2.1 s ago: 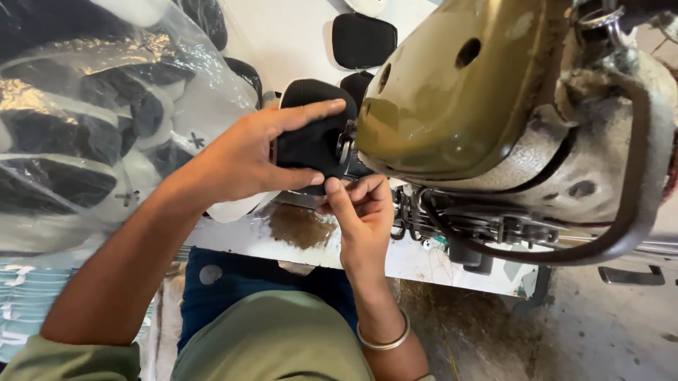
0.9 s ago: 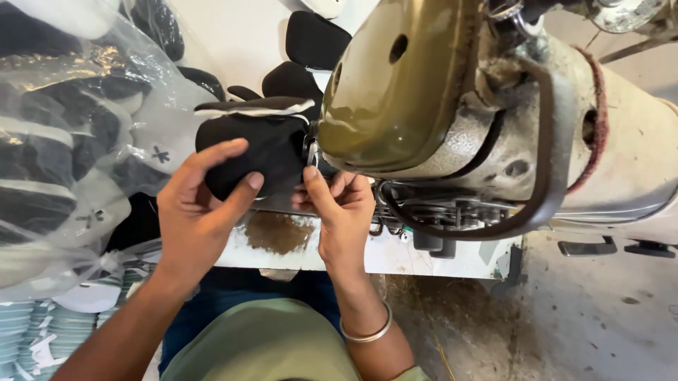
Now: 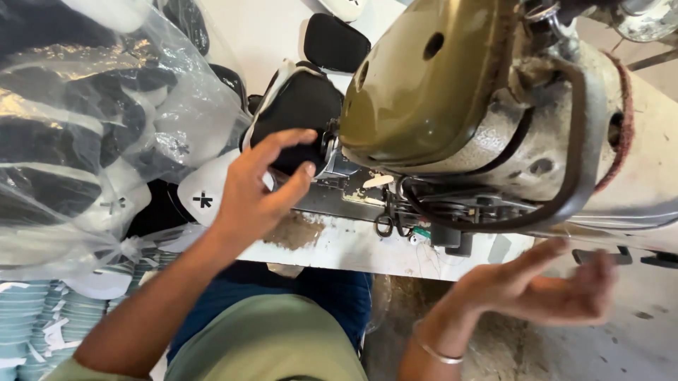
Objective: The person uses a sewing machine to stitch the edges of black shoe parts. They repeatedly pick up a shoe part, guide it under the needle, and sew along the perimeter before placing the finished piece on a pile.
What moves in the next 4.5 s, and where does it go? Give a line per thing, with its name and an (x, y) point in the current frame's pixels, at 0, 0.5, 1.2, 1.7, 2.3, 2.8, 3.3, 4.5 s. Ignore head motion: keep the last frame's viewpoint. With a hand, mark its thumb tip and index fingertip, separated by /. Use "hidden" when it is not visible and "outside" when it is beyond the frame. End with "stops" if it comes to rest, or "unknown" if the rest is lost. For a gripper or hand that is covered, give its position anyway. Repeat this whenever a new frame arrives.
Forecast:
black and white shoe tongue: (297, 120) (290, 133) stops
black and white shoe tongue: (209, 190) (226, 193) (262, 263) (267, 266) (263, 275) (269, 272) (260, 263) (264, 274)
left hand: (309, 171)/(308, 140) (236, 213)/(209, 175) (243, 287)/(261, 259) (261, 307)/(275, 247) (226, 283)/(274, 267) (234, 273)/(271, 267) (270, 284)/(278, 262) (276, 295)/(281, 250)
right hand: (546, 239)/(575, 258) (540, 253)/(561, 261) (296, 283)/(309, 251) (302, 281)/(302, 253) (290, 307)/(296, 285) (290, 302)/(296, 290) (309, 280)/(307, 265) (309, 292)/(308, 270)

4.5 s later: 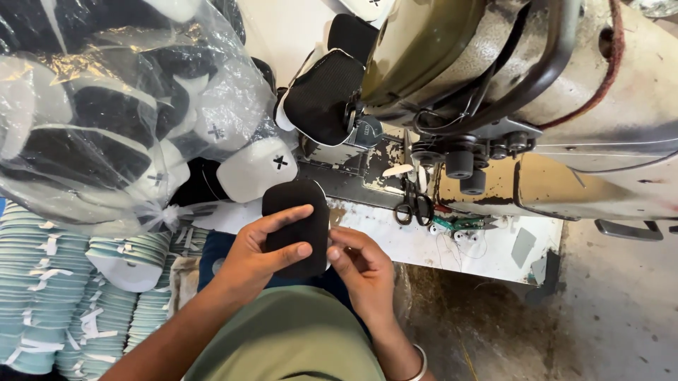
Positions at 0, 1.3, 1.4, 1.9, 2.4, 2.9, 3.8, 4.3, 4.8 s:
black and white shoe tongue: (296, 228) (337, 135) (338, 130) (336, 115) (337, 93) (306, 113) (327, 119) (351, 85) (331, 95)
left hand: (304, 250)/(309, 213) (351, 176)/(350, 124) (347, 172)/(350, 120) (338, 152)/(351, 113) (338, 125)/(353, 88) (325, 152)/(315, 120) (338, 162)/(335, 131) (349, 129)/(358, 103) (262, 199)/(230, 148)
right hand: (333, 253)/(332, 235) (365, 146)/(383, 151) (359, 155)/(381, 153) (355, 161)/(371, 169) (358, 141)/(376, 161) (356, 146)/(379, 162) (360, 147)/(377, 160) (551, 218)/(589, 238) (406, 216)/(428, 209)

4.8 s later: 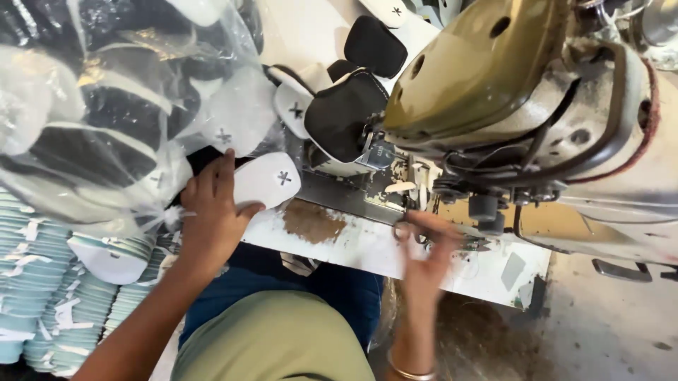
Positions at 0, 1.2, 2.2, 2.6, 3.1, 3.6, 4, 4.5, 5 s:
black and white shoe tongue: (261, 182) (289, 231) (264, 232) (280, 245) (291, 259) (343, 241) (303, 246) (307, 247) (328, 250)
small white fabric tab: hidden hidden (426, 195) hidden hidden hidden hidden (327, 247) hidden
left hand: (261, 208)/(231, 156) (296, 250)/(306, 226) (276, 251)/(281, 221) (295, 265)/(298, 236) (296, 285)/(305, 247) (296, 262)/(307, 244) (307, 266)/(306, 226) (310, 276)/(296, 224) (325, 269)/(339, 240)
right hand: (406, 232)/(427, 226) (325, 260)/(337, 242) (390, 214)/(426, 190) (321, 266)/(325, 256) (328, 271)/(332, 256) (379, 230)/(385, 227) (337, 259)/(341, 254) (339, 248)/(331, 234) (358, 240)/(351, 225)

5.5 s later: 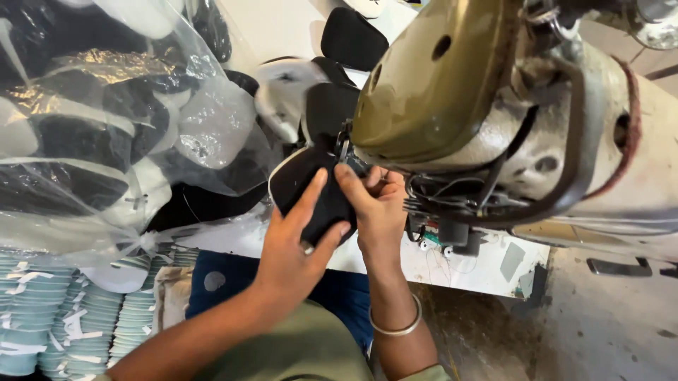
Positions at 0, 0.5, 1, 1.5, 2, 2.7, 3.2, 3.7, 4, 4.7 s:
black and white shoe tongue: (311, 195) (305, 163) (309, 135) (289, 123) (284, 143) (296, 160) (310, 116) (322, 110) stops
black and white shoe tongue: (225, 199) (225, 199) (225, 199) (225, 199) (225, 199) (225, 199) (225, 199) (216, 198) (226, 203) (263, 234)
left hand: (345, 231)/(323, 175) (322, 204)/(324, 148) (305, 188)/(329, 116) (313, 169)/(294, 104) (279, 164)/(266, 129) (313, 200)/(308, 175) (321, 161)/(325, 125) (245, 214)/(236, 192) (227, 228)/(207, 196) (258, 266)/(270, 239)
right hand: (343, 171)/(366, 185) (338, 184)/(359, 187) (330, 182)/(352, 191) (338, 170)/(358, 188) (338, 168)/(363, 187) (340, 172)/(362, 189) (529, 219)/(569, 248) (572, 274)/(583, 284) (326, 255)/(345, 235) (295, 282)/(314, 256)

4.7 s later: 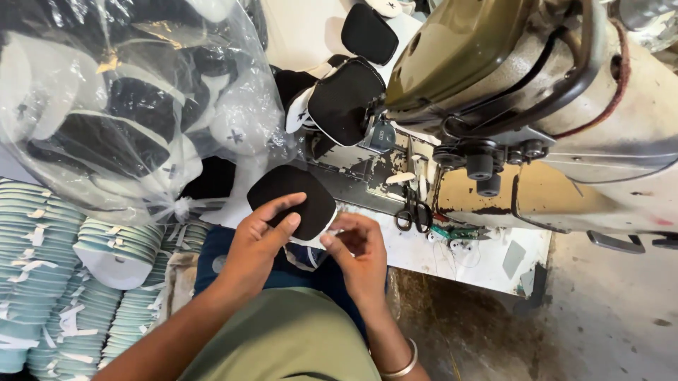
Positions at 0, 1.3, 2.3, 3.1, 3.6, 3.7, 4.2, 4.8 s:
black and white shoe tongue: (293, 205) (291, 213) (305, 231) (345, 158) (343, 133) (342, 132) (347, 110) (328, 117)
left hand: (296, 222)/(305, 203) (305, 244)/(303, 215) (307, 253)/(312, 241) (363, 192)/(351, 143) (347, 170)/(355, 124) (344, 168)/(353, 122) (352, 143)/(368, 98) (317, 137)/(309, 113)
right hand: (326, 240)/(341, 220) (324, 253)/(333, 241) (327, 256)/(336, 228) (370, 157)/(385, 153) (364, 162)/(386, 168) (362, 165)/(383, 170) (367, 153)/(386, 169) (364, 154)/(386, 171)

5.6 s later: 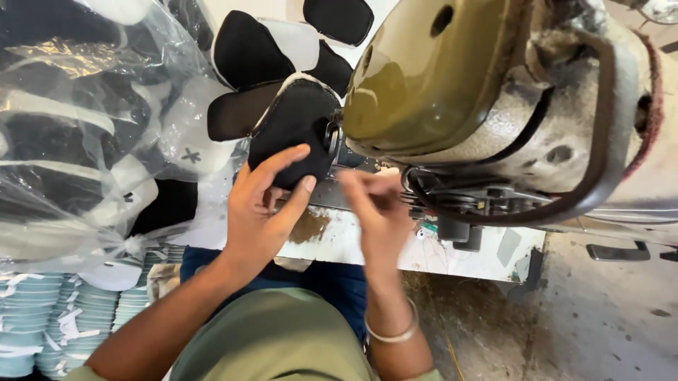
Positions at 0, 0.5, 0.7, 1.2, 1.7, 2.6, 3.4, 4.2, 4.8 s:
black and white shoe tongue: (295, 131) (288, 112) (288, 112) (288, 112) (288, 112) (288, 112) (288, 112) (288, 112) hidden
black and white shoe tongue: hidden hidden (154, 201) (213, 223) (251, 231) (249, 240) (284, 230) (286, 149) (293, 119)
left hand: (308, 184)/(301, 153) (275, 185)/(263, 157) (207, 191)/(199, 167) (197, 235)/(178, 211) (256, 252)/(262, 225) (264, 267)/(267, 247) (306, 268)/(309, 230) (298, 196)/(303, 133) (298, 168)/(315, 100)
right hand: (372, 187)/(397, 192) (562, 234)/(590, 256) (499, 239)/(513, 244) (274, 255)/(296, 209) (294, 259)/(305, 235) (291, 273)/(292, 249) (329, 221)/(326, 211) (322, 181)/(349, 185) (323, 172)/(351, 186)

